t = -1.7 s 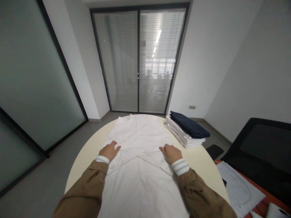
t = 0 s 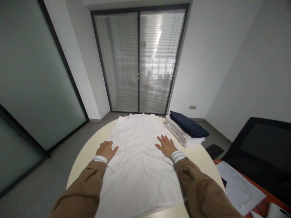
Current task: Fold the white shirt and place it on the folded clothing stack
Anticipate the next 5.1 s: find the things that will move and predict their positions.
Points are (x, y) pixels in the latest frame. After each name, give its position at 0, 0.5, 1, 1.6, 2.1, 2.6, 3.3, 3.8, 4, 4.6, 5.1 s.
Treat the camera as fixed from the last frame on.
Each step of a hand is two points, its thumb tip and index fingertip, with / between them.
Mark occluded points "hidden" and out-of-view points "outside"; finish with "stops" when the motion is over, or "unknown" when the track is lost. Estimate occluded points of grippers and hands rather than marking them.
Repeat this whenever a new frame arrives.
white shirt: (141, 154) (142, 155) (142, 154) (145, 156) (151, 153) (151, 154) (152, 158) (153, 157) stops
left hand: (117, 146)/(112, 144) (111, 144)/(107, 142) (110, 146)/(108, 144) (126, 142)/(126, 137) (142, 147)/(141, 139) (145, 153)/(147, 149) (149, 176)/(146, 153) (136, 149)/(140, 148) (133, 149)/(136, 144) (118, 134)/(119, 129) (116, 131)/(117, 127)
right hand: (156, 144)/(158, 137) (141, 146)/(141, 140) (121, 168)/(123, 153) (127, 160)/(125, 153) (136, 155)/(138, 154) (142, 173)/(143, 157) (148, 178)/(146, 158) (155, 189)/(150, 167) (161, 193)/(152, 169) (139, 151)/(142, 147) (141, 150)/(141, 147)

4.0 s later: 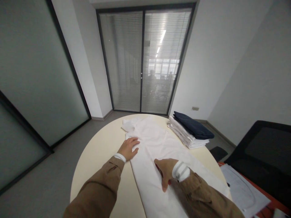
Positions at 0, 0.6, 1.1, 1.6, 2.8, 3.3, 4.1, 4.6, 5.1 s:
white shirt: (158, 157) (158, 156) (158, 157) (157, 157) (159, 154) (159, 157) (154, 155) stops
left hand: (137, 148)/(140, 143) (122, 133)/(123, 128) (119, 130)/(121, 126) (117, 124)/(118, 124) (138, 143)/(134, 136) (140, 146)/(136, 140) (145, 152)/(141, 142) (147, 157)/(145, 143) (147, 162)/(150, 149)
right hand: (167, 194)/(156, 169) (144, 151)/(147, 147) (145, 149)/(145, 146) (145, 150)/(144, 146) (147, 155)/(144, 149) (148, 165)/(144, 152) (142, 161)/(143, 145) (177, 145)/(180, 145) (179, 144)/(180, 144)

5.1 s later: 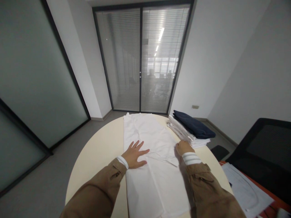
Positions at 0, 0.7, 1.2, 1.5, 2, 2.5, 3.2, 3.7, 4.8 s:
white shirt: (152, 155) (147, 156) (145, 155) (145, 155) (145, 156) (145, 156) (145, 156) (144, 158) (148, 160)
left hand: (146, 163)/(149, 150) (146, 164)/(150, 151) (145, 164)/(149, 152) (145, 164)/(148, 151) (145, 164)/(148, 146) (146, 164)/(147, 147) (146, 163)/(148, 150) (144, 166)/(147, 158) (150, 174)/(149, 170)
right hand: (179, 144)/(180, 143) (163, 147)/(156, 140) (152, 154)/(146, 149) (150, 152)/(145, 150) (148, 156)/(143, 152) (162, 185)/(157, 170) (164, 217)/(159, 200) outside (153, 142)/(151, 142)

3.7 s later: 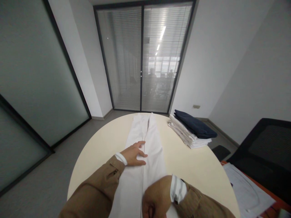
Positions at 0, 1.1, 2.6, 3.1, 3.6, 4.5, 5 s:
white shirt: (144, 157) (148, 159) (150, 152) stops
left hand: (145, 165)/(147, 158) (150, 173)/(149, 169) (150, 176)/(155, 151) (149, 178)/(154, 152) (149, 178)/(154, 152) (151, 167)/(154, 148) (152, 171)/(155, 152)
right hand: outside (153, 142)/(152, 141) (165, 123)/(164, 123) (165, 121)/(166, 120) (163, 123)/(161, 120) (154, 130)/(156, 124) (161, 125)/(161, 120)

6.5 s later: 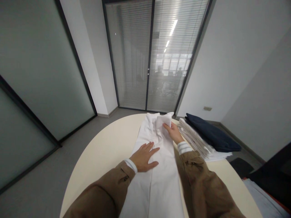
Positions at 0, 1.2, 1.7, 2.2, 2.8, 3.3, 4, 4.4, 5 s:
white shirt: (153, 162) (152, 200) (151, 213) (150, 206) (156, 187) (154, 184) (154, 172) (154, 172) (154, 155)
right hand: (163, 124)/(162, 122) (174, 181)/(169, 178) (169, 160)/(178, 167) (169, 159)/(170, 153) (166, 149)/(171, 141) (166, 153)/(173, 140) (167, 152)/(169, 141) (170, 170)/(165, 160) (176, 174)/(168, 150)

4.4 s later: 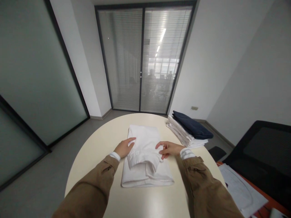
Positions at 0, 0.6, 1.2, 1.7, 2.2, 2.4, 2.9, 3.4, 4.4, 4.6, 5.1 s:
white shirt: (145, 153) (145, 141) (146, 141) (147, 141) (148, 144) (147, 144) (147, 147) (148, 148) (148, 159) (148, 162) (148, 169)
left hand: (135, 144)/(136, 139) (138, 150)/(136, 137) (134, 140)/(130, 134) (134, 137)/(133, 143) (134, 146)/(133, 149) (137, 145)/(137, 144) (135, 152)/(133, 137) (133, 167)/(137, 156) (131, 140)/(128, 135) (130, 144)/(129, 136) (131, 141)/(131, 137)
right hand: (159, 153)/(155, 148) (164, 157)/(158, 141) (159, 147)/(161, 137) (160, 144)/(162, 143) (162, 146)/(160, 145) (160, 146)/(158, 145) (162, 153)/(156, 146) (162, 157)/(159, 140) (162, 142)/(164, 138) (162, 147)/(163, 139) (164, 140)/(163, 135)

